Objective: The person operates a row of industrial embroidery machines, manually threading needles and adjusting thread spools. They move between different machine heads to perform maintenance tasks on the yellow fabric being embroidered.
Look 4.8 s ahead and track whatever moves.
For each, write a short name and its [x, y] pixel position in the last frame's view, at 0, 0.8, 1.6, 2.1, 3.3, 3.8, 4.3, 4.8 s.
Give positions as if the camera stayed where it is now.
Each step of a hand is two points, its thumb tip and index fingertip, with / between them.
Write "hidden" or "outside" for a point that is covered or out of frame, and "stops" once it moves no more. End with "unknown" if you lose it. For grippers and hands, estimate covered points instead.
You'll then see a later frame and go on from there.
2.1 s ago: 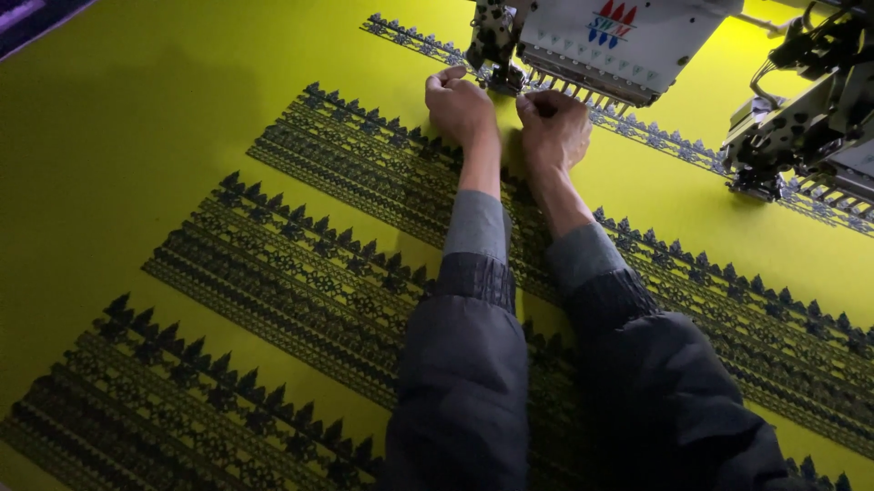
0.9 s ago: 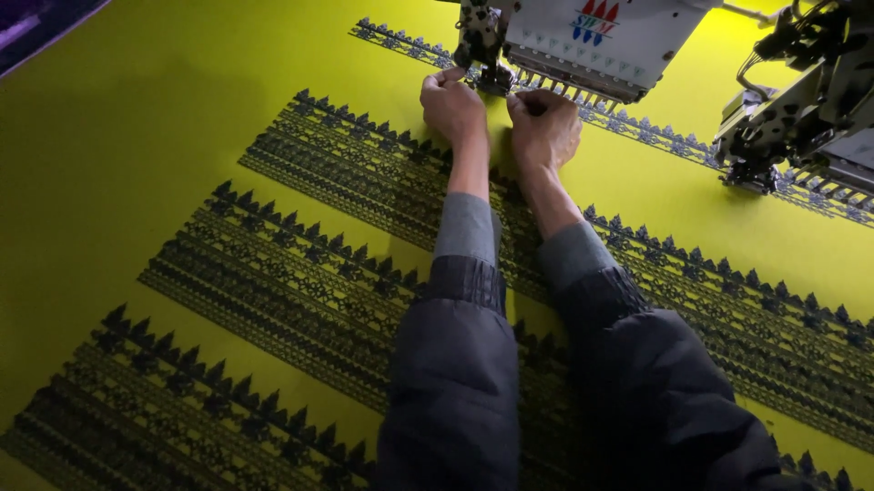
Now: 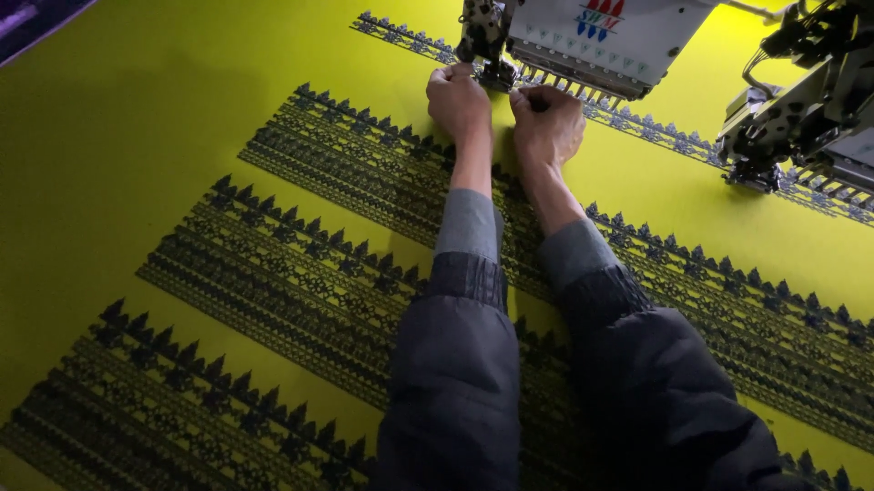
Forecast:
thin dark embroidery thread: [492, 82] [495, 82] [510, 87] [493, 86] hidden hidden hidden hidden
left hand: [454, 83]/[471, 67] [458, 80]/[479, 67] [495, 99]/[519, 79] [456, 72]/[481, 68] [472, 351]/[490, 356] outside [182, 337]/[197, 322] outside
right hand: [517, 94]/[521, 90] [519, 95]/[521, 90] [516, 94]/[520, 90] [512, 101]/[509, 100] [491, 252]/[493, 240] outside/[569, 412] [251, 360]/[239, 290] outside

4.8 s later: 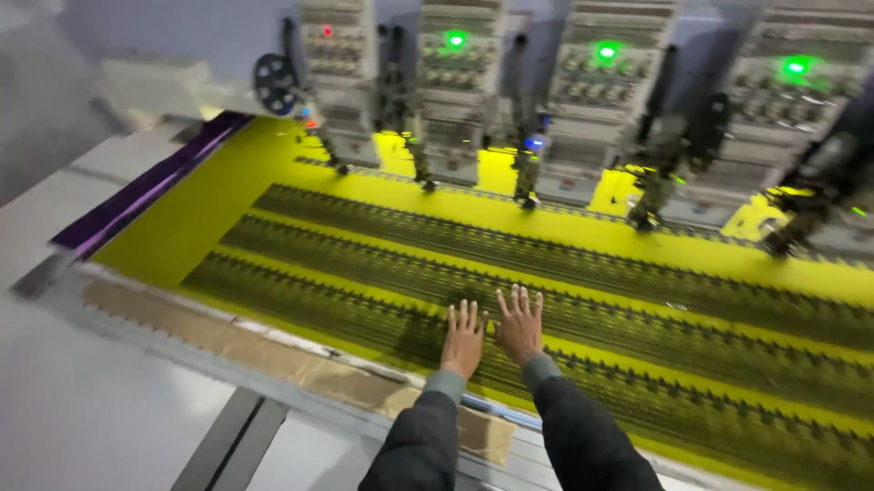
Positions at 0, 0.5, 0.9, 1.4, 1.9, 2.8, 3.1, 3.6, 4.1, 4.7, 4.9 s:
left hand: [477, 340]/[485, 314] [458, 306]/[468, 273] [526, 337]/[542, 295] [687, 371]/[705, 344] [798, 425]/[826, 405] outside outside outside outside outside outside
right hand: [495, 323]/[498, 291] [465, 296]/[470, 271] [538, 319]/[546, 292] [696, 372]/[712, 345] [786, 431]/[829, 408] outside outside outside outside outside outside

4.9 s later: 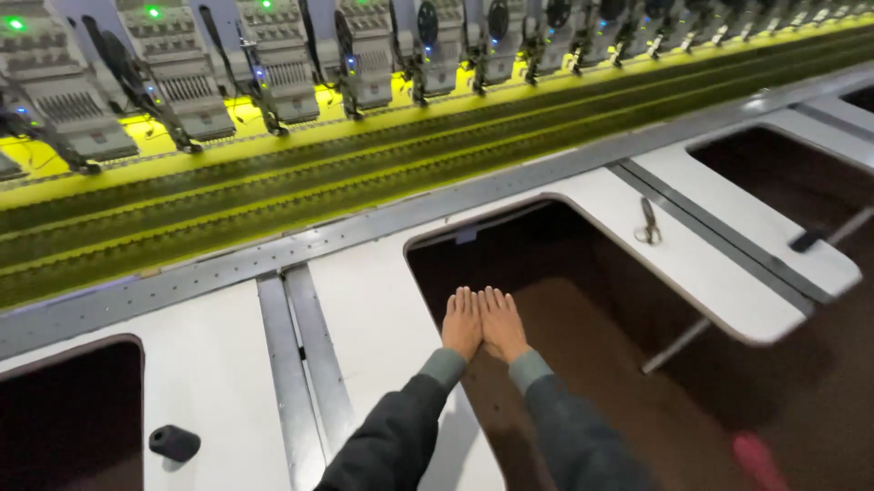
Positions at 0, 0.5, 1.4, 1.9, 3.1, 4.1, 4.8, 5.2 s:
left hand: [479, 314]/[477, 293] [490, 268]/[482, 250] [445, 151]/[444, 147] [390, 31]/[394, 27] outside stops
right hand: [486, 342]/[478, 294] [501, 285]/[485, 250] [452, 150]/[448, 142] [411, 48]/[412, 45] [387, 9]/[390, 11] [386, 11]/[389, 13] [385, 11]/[389, 13] [377, 18]/[387, 14]

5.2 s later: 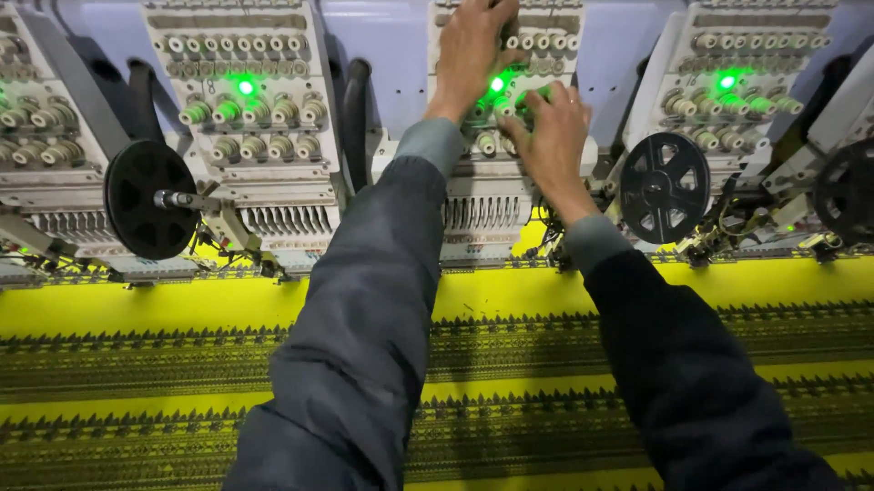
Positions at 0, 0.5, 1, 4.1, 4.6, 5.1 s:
left hand: [528, 52]/[506, 30] [518, 47]/[507, 30] [510, 47]/[518, 29] unknown
right hand: [493, 117]/[522, 108] [504, 115]/[507, 103] [507, 106]/[504, 110] [505, 166]/[518, 156] [492, 316]/[490, 303] [454, 308]/[459, 293]

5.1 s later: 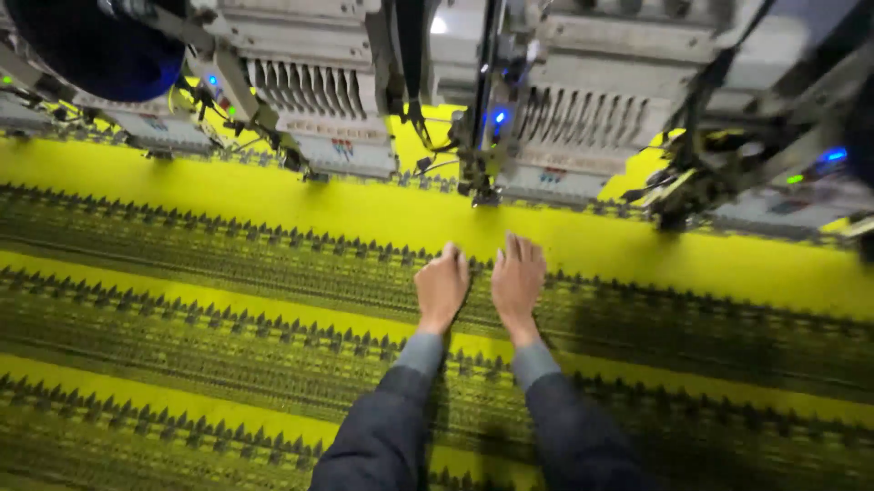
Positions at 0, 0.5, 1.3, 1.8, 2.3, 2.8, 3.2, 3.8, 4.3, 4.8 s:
left hand: [461, 253]/[457, 258] [466, 213]/[459, 209] [462, 202]/[464, 201] [475, 215]/[483, 202] [477, 211]/[484, 196] [472, 210]/[481, 196] [474, 214]/[483, 199] [477, 218]/[484, 197] [477, 217]/[484, 203] [480, 216]/[485, 204]
right hand: [498, 250]/[508, 233] [486, 220]/[493, 198] [489, 222]/[489, 198] [491, 221]/[492, 199] [502, 221]/[503, 201] [511, 215]/[503, 213] [486, 223]/[484, 198] [500, 217]/[500, 201] [498, 212]/[499, 206] [494, 221]/[491, 210]

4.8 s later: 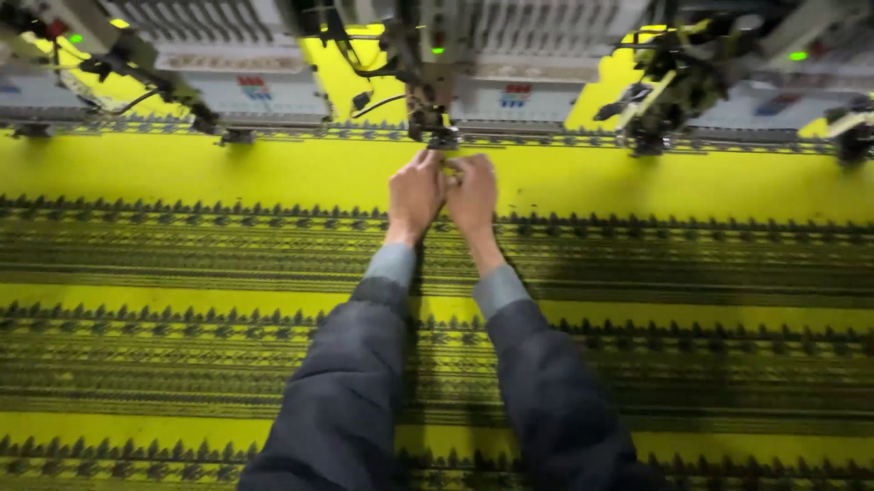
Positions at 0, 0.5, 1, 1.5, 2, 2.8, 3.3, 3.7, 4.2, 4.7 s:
left hand: [440, 171]/[444, 157] [350, 192]/[348, 169] [453, 163]/[459, 154] [457, 147]/[449, 143] [445, 161]/[441, 163] [450, 162]/[436, 132] [442, 162]/[426, 123] [440, 163]/[420, 126] [443, 162]/[424, 128] [438, 150]/[434, 151]
right hand: [456, 174]/[451, 163] [522, 197]/[514, 188] [499, 195]/[492, 167] [496, 198]/[489, 162] [501, 198]/[489, 167] [487, 192]/[475, 178] [478, 177]/[488, 164] [475, 163]/[477, 163] [480, 178]/[475, 178] [468, 204]/[473, 169]

